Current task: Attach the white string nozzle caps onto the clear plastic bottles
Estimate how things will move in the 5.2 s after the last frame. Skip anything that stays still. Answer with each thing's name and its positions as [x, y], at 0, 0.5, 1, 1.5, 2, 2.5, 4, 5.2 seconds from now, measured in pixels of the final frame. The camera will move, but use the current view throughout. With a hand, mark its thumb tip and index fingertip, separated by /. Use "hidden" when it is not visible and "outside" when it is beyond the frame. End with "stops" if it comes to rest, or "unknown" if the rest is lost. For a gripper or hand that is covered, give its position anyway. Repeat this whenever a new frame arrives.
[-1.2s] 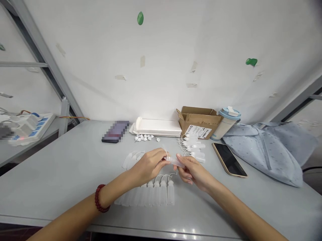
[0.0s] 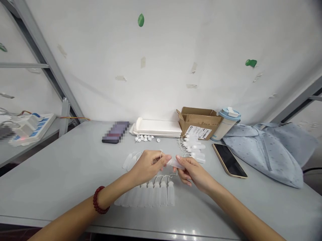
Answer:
left hand: [171, 158]/[168, 168] [171, 164]/[173, 162] [170, 155]/[162, 169] [172, 157]/[164, 168] [171, 162]/[167, 170] [171, 164]/[169, 168] [170, 155]/[167, 170] [170, 157]/[163, 170]
right hand: [177, 155]/[175, 173] [176, 156]/[176, 172] [173, 159]/[173, 168] [174, 157]/[173, 162] [176, 156]/[177, 167] [176, 155]/[181, 169] [176, 155]/[174, 161] [176, 157]/[183, 169]

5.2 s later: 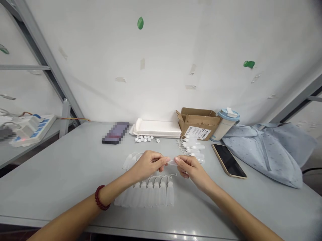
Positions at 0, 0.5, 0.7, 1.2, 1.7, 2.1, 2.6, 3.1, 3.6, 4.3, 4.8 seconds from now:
clear plastic bottle with white string nozzle: [172, 162] [192, 142] [193, 143] [190, 145] [193, 146] [193, 146] [193, 146] [193, 146] hidden hidden hidden
clear plastic bottle with white string nozzle: [171, 195] [171, 195] [171, 195] [171, 195] [171, 192] [176, 175] [175, 161] [178, 157] [176, 158] [174, 160] [174, 160]
small white cap: hidden hidden hidden hidden [140, 140] [147, 141] [162, 162] [162, 163] hidden hidden hidden
left hand: [169, 157]/[163, 170] [136, 140]/[140, 140] [135, 141]/[140, 140] [138, 142]/[141, 141] [140, 140]/[141, 141] [149, 142]/[147, 142] [166, 164]/[166, 163] [163, 160]/[165, 162] [170, 167]/[171, 168] [167, 168]/[168, 171] [166, 166]/[164, 171]
right hand: [175, 157]/[183, 170] [192, 143]/[190, 138] [194, 142]/[191, 138] [189, 145]/[187, 144] [173, 194]/[187, 201] [175, 177]/[185, 186] [173, 164]/[179, 173] [176, 160]/[178, 166] [175, 159]/[176, 160] [174, 162]/[175, 163] [173, 163]/[174, 164]

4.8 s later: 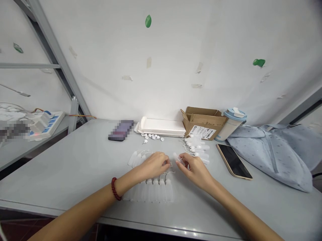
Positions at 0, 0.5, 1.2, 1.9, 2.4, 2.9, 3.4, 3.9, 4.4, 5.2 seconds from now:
small white cap: hidden hidden [166, 159] [169, 157] [171, 156] [171, 156] [171, 155] [172, 155] [154, 156] [162, 146]
left hand: [170, 164]/[168, 169] [173, 166]/[172, 164] [169, 160]/[168, 163] [171, 157]/[173, 161] [172, 155]/[175, 158] [171, 156]/[176, 156] [172, 155]/[177, 155] [175, 155]/[172, 158] [164, 149]/[163, 147] [167, 144]/[168, 150]
right hand: [178, 161]/[178, 162] [177, 163]/[179, 165] [177, 165]/[177, 165] [176, 167]/[172, 161] [176, 167]/[172, 156] [176, 164]/[173, 153] [177, 164]/[173, 156] [177, 163]/[174, 156] [178, 161]/[174, 156] [176, 165]/[172, 160]

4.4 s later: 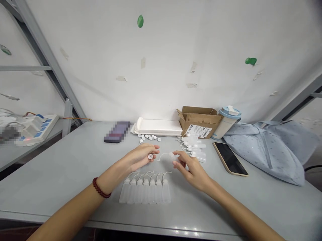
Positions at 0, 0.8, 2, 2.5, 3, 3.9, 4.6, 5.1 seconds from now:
small white cap: [150, 157] [158, 147] [170, 160] stops
left hand: [160, 149]/[159, 147] [163, 144]/[164, 150] [171, 159]/[172, 159] [171, 159]/[172, 157] [170, 156]/[172, 159] [171, 156]/[167, 168] [170, 154]/[166, 165] [170, 159]/[172, 160]
right hand: [175, 161]/[171, 156] [173, 165]/[169, 160] [176, 159]/[173, 158] [176, 157]/[175, 158] [176, 156]/[177, 161] stops

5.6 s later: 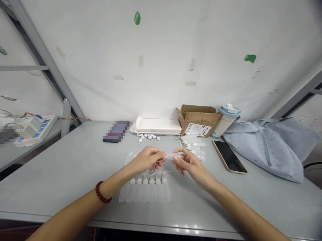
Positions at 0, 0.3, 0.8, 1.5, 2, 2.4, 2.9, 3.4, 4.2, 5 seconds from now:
clear plastic bottle with white string nozzle: [174, 156] [174, 157] [173, 158] [172, 157] [173, 158] [185, 147] [194, 142] [194, 143] [194, 146] [194, 146]
clear plastic bottle with white string nozzle: [166, 191] [166, 191] [166, 191] [166, 191] [166, 191] [166, 191] [166, 191] [166, 191] [166, 189] [172, 186]
small white cap: [166, 156] [166, 156] [167, 157] [166, 156] [167, 158] [180, 145] hidden hidden hidden hidden
small white cap: hidden hidden hidden hidden hidden hidden hidden [144, 144] [154, 147] [160, 152]
left hand: [169, 153]/[163, 164] [168, 153]/[164, 164] [170, 159]/[170, 163] [170, 153]/[166, 167] [169, 158]/[165, 169] [156, 145]/[157, 149] [142, 143]/[147, 143] [142, 145]/[147, 147] [153, 149]/[154, 146] [161, 154]/[160, 151]
right hand: [174, 155]/[174, 155] [174, 158]/[172, 157] [177, 153]/[185, 164] [176, 155]/[172, 158] [177, 155]/[184, 166] [184, 145]/[184, 147] [196, 140]/[194, 138] [195, 143]/[193, 140] [166, 185]/[174, 193] [170, 185]/[180, 190]

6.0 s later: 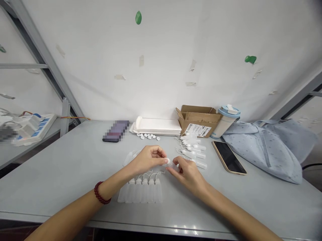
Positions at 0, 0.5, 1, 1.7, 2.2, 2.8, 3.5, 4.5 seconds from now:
clear plastic bottle with white string nozzle: [172, 166] [173, 165] [172, 167] [172, 166] [173, 165] [174, 161] stops
left hand: [169, 161]/[165, 160] [167, 160]/[169, 159] [169, 162]/[168, 163] [169, 160]/[167, 166] [169, 161]/[168, 165] [170, 157]/[165, 167] [171, 157]/[168, 169] [171, 155]/[167, 169]
right hand: [169, 167]/[174, 168] [169, 166]/[173, 167] [170, 167]/[173, 168] [170, 167]/[173, 166] [170, 165]/[173, 164] [174, 162]/[171, 164] [178, 161]/[173, 156] [176, 161]/[173, 157]

